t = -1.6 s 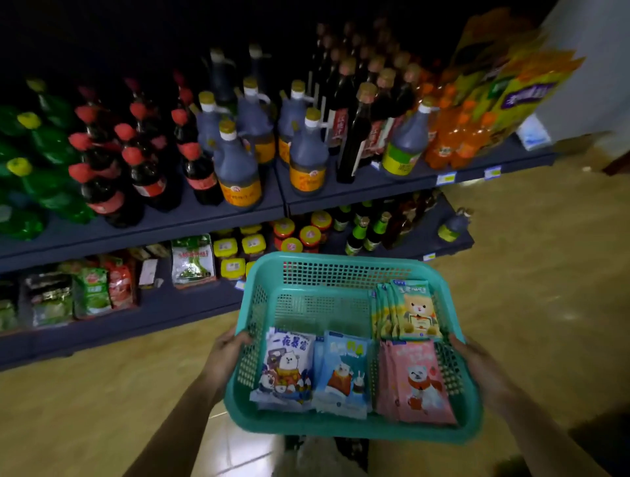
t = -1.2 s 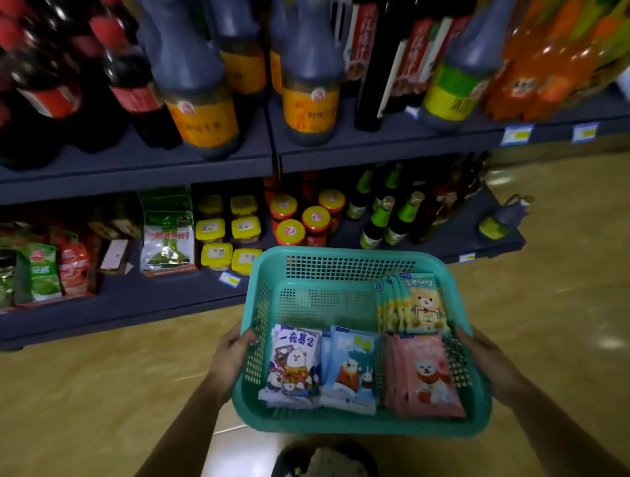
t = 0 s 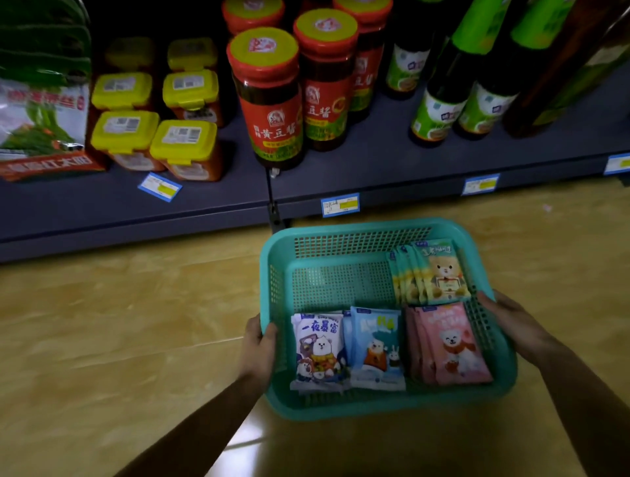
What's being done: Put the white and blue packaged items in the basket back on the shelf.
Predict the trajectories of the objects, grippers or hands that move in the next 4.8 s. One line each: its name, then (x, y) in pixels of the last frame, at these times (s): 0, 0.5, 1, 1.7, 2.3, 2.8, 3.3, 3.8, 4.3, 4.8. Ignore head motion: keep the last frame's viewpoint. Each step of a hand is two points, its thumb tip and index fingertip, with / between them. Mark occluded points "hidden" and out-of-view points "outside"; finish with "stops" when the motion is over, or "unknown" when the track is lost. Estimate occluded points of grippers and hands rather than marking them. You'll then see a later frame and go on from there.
teal plastic basket: (382, 317) (371, 275) stops
white cartoon wipe packs: (319, 350) (320, 349) (323, 351) (241, 289) hidden hidden hidden hidden hidden hidden
blue bear wipe packs: (376, 348) (374, 347) (368, 348) (400, 286) hidden hidden hidden hidden hidden hidden
left hand: (277, 321)/(273, 315) (327, 357)/(304, 347) (331, 363)/(307, 343) (252, 310)/(244, 255) unknown
right hand: (472, 294)/(466, 297) (370, 349)/(382, 350) (357, 356)/(376, 348) (397, 282)/(398, 260) unknown

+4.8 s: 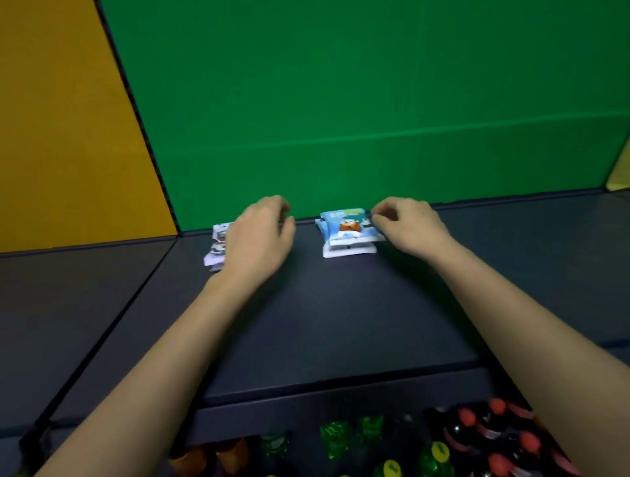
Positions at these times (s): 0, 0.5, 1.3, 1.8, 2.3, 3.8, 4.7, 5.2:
white cartoon wipe packs: outside outside outside outside outside outside outside (475, 352)
blue bear wipe packs: outside outside outside outside outside outside outside (596, 284)
left hand: (287, 213)/(284, 205) outside outside outside outside outside outside (425, 317)/(439, 328)
right hand: (373, 214)/(370, 213) outside outside outside outside outside outside (546, 262)/(524, 263)

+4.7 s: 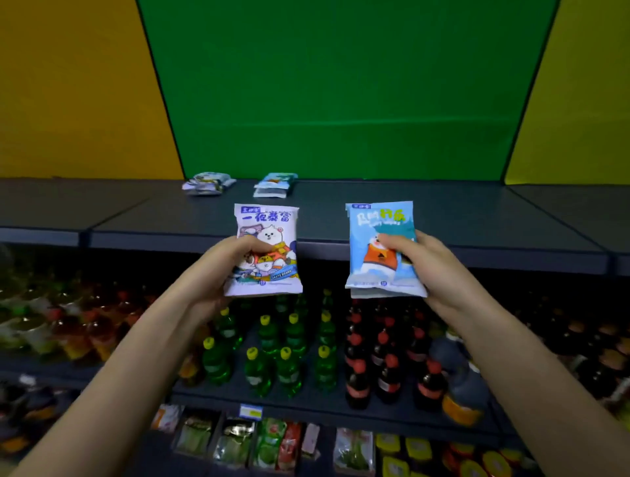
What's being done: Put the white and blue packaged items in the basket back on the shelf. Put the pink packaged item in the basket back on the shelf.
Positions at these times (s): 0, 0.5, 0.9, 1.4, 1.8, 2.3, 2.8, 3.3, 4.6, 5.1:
white cartoon wipe packs: (265, 250) (222, 195) (244, 168) (242, 165) (238, 170) (170, 170) (175, 178) stops
blue bear wipe packs: (383, 249) (318, 193) (329, 171) (321, 173) (322, 185) stops
left hand: (274, 250)/(283, 255) (236, 198)/(239, 202) (254, 173)/(255, 174) (252, 169)/(253, 170) (246, 172)/(246, 174) (175, 168)/(176, 171) (180, 175)/(178, 181) (218, 158)/(223, 159) outside outside
right hand: (376, 239)/(368, 233) (313, 186)/(311, 189) (325, 164)/(327, 171) (319, 168)/(320, 172) (321, 175)/(344, 178) (275, 170)/(274, 171) (245, 184)/(246, 187) (269, 190)/(273, 190) outside outside

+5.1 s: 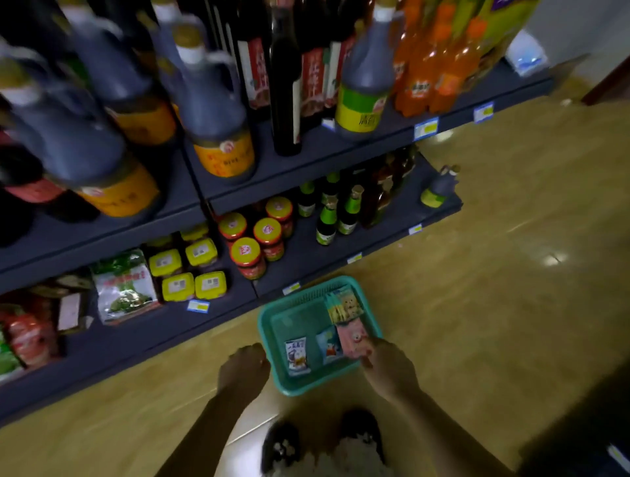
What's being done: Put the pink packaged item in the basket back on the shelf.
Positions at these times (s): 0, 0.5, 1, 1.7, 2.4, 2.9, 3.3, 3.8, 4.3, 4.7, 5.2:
white cartoon wipe pack: (296, 356) (296, 356) (299, 355) (247, 322) hidden hidden hidden hidden hidden hidden hidden
blue bear wipe pack: (330, 345) (330, 345) (322, 346) (294, 299) hidden hidden hidden hidden hidden hidden hidden
left hand: (261, 357)/(261, 359) (294, 347)/(291, 348) (303, 355)/(287, 347) (253, 313)/(246, 300) unknown
right hand: (360, 352)/(354, 345) (331, 338)/(331, 334) (318, 357)/(331, 331) (285, 301)/(288, 283) unknown

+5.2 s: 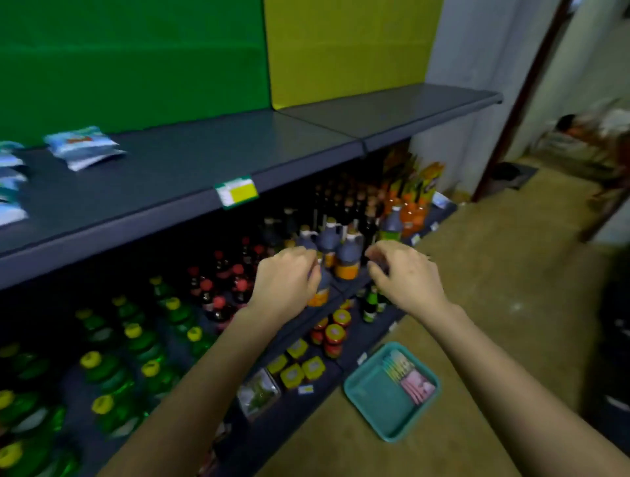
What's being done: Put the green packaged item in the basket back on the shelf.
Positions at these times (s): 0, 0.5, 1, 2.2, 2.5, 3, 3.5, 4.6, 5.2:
pink bear wipe packs: (418, 387) (418, 387) (418, 387) (417, 385) (420, 372) (430, 363) (426, 352) (454, 201) (337, 136)
pink bear wipe packs: hidden hidden hidden hidden (412, 388) (417, 383) (414, 372) (422, 246) (242, 169)
left hand: (316, 263)/(309, 270) (404, 309)/(395, 314) (406, 336)/(402, 341) (407, 391)/(409, 393) (411, 386)/(411, 388) (422, 379)/(412, 385) (422, 370)/(417, 371) (439, 240)/(411, 239) (259, 164)/(254, 171)
right hand: (368, 256)/(366, 247) (463, 309)/(457, 302) (465, 318)/(460, 315) (413, 386)/(413, 381) (416, 370)/(414, 366) (425, 361)/(424, 359) (420, 351)/(417, 349) (440, 196)/(418, 194) (311, 129)/(312, 136)

